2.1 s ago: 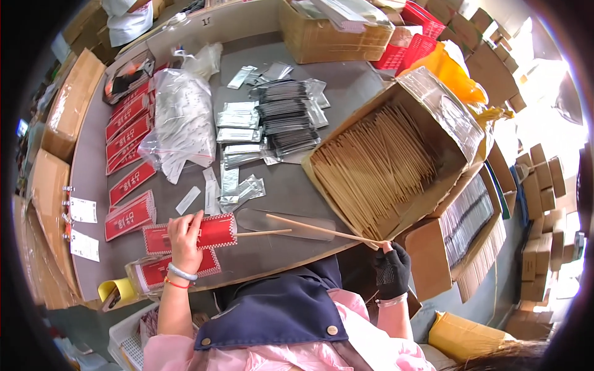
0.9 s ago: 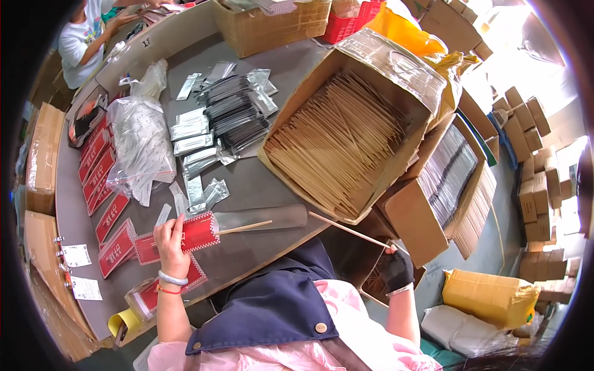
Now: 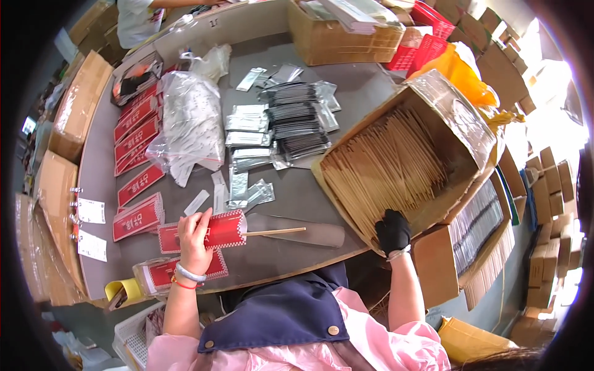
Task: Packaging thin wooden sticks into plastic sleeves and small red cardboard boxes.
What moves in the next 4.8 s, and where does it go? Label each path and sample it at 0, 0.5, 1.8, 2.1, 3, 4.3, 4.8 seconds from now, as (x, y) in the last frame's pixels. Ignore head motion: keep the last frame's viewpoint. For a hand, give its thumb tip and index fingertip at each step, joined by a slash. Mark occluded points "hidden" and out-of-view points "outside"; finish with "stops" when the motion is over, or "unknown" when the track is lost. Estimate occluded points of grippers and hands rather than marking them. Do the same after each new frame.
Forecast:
red paper sleeve: (202, 232) (201, 235) (189, 236) (157, 231) (140, 249) stops
flat rounded metal blade: (295, 230) (295, 230) (295, 230) (293, 230) (257, 254) (236, 252) (236, 252)
pair of wooden sticks: hidden hidden hidden hidden hidden (391, 161) (267, 252)
silver foil packet: hidden hidden hidden hidden hidden (250, 197) (254, 256)
left hand: (205, 241)/(210, 212) (203, 245)/(204, 210) (204, 239)/(199, 212) (167, 232)/(161, 210) (238, 259)/(205, 241) (249, 221)/(245, 209) (238, 275)/(227, 247)
right hand: (377, 221)/(383, 217) (368, 226)/(368, 221) (243, 256)/(247, 192) (307, 249)/(306, 219) (272, 265)/(262, 241) (398, 201)/(398, 204) (302, 245)/(298, 237)

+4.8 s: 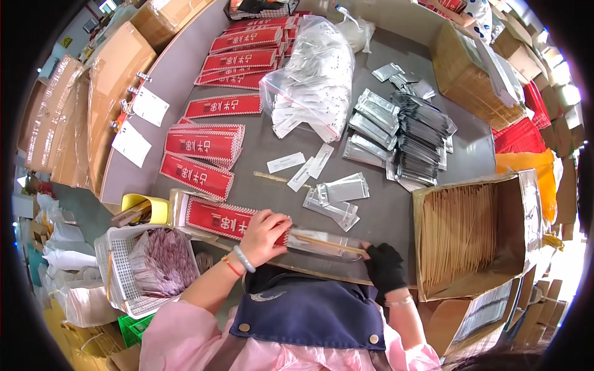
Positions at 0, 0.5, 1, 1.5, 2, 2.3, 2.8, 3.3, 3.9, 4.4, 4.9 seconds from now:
red paper sleeve: (237, 224) (258, 227) (205, 150) (196, 156) (196, 156) (196, 156) (196, 156) (196, 156) (196, 156) hidden hidden
red paper sleeve: hidden hidden (237, 223) (237, 223) (237, 223) (237, 223) (237, 223) (237, 223) (249, 229) (196, 152) (196, 152)
flat rounded metal blade: (327, 245) (342, 239) (360, 240) (341, 249) (323, 242) (323, 242) (323, 242) (323, 242) (345, 243) (356, 244) (352, 250)
pair of wooden sticks: hidden hidden hidden hidden hidden hidden (452, 227) (324, 239) hidden hidden hidden
small white packet: (302, 174) (302, 174) (302, 174) (302, 174) (303, 170) (301, 171) (340, 181) (308, 243) hidden hidden hidden
silver foil packet: (346, 188) (346, 188) (346, 188) (346, 188) (346, 188) (346, 188) (344, 189) (315, 242) hidden hidden hidden
left hand: (287, 252)/(294, 222) (310, 246)/(322, 225) (264, 198)/(262, 178) (292, 237)/(268, 200) (300, 183)/(292, 172) (295, 180)/(288, 175) (328, 200)/(330, 187) (294, 253)/(297, 223) (309, 244)/(313, 241) (289, 229)/(274, 193) (296, 239)/(276, 199)
right hand: (364, 255)/(363, 245) (322, 250)/(332, 226) (354, 253)/(368, 231) (328, 262)/(338, 238) (417, 250)/(430, 242) (437, 260)/(444, 257) (445, 261)/(447, 257) (357, 252)/(355, 246) (325, 257)/(333, 228) (345, 255)/(357, 232) (337, 260)/(347, 239)

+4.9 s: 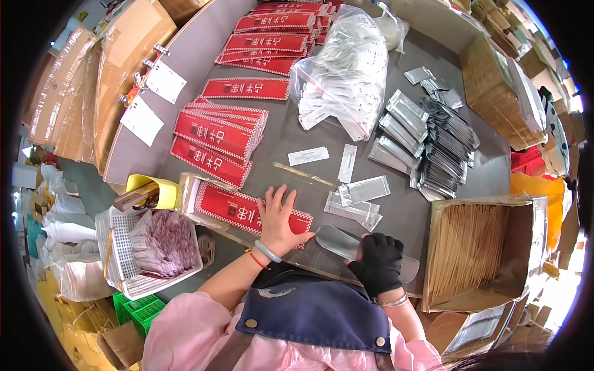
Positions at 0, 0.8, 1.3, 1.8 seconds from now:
flat rounded metal blade: (365, 253) (344, 239) (339, 237) (339, 237)
small white packet: (308, 156) (308, 156) (329, 196) (349, 237)
silver foil packet: (367, 190) (367, 190) (368, 187) (354, 238)
left hand: (309, 235)/(293, 193) (306, 175)/(299, 152) (344, 193)/(339, 184) (333, 235)/(330, 224)
right hand: (349, 262)/(363, 242) (360, 244)/(374, 224) (440, 275)/(442, 276) (452, 276)/(455, 272)

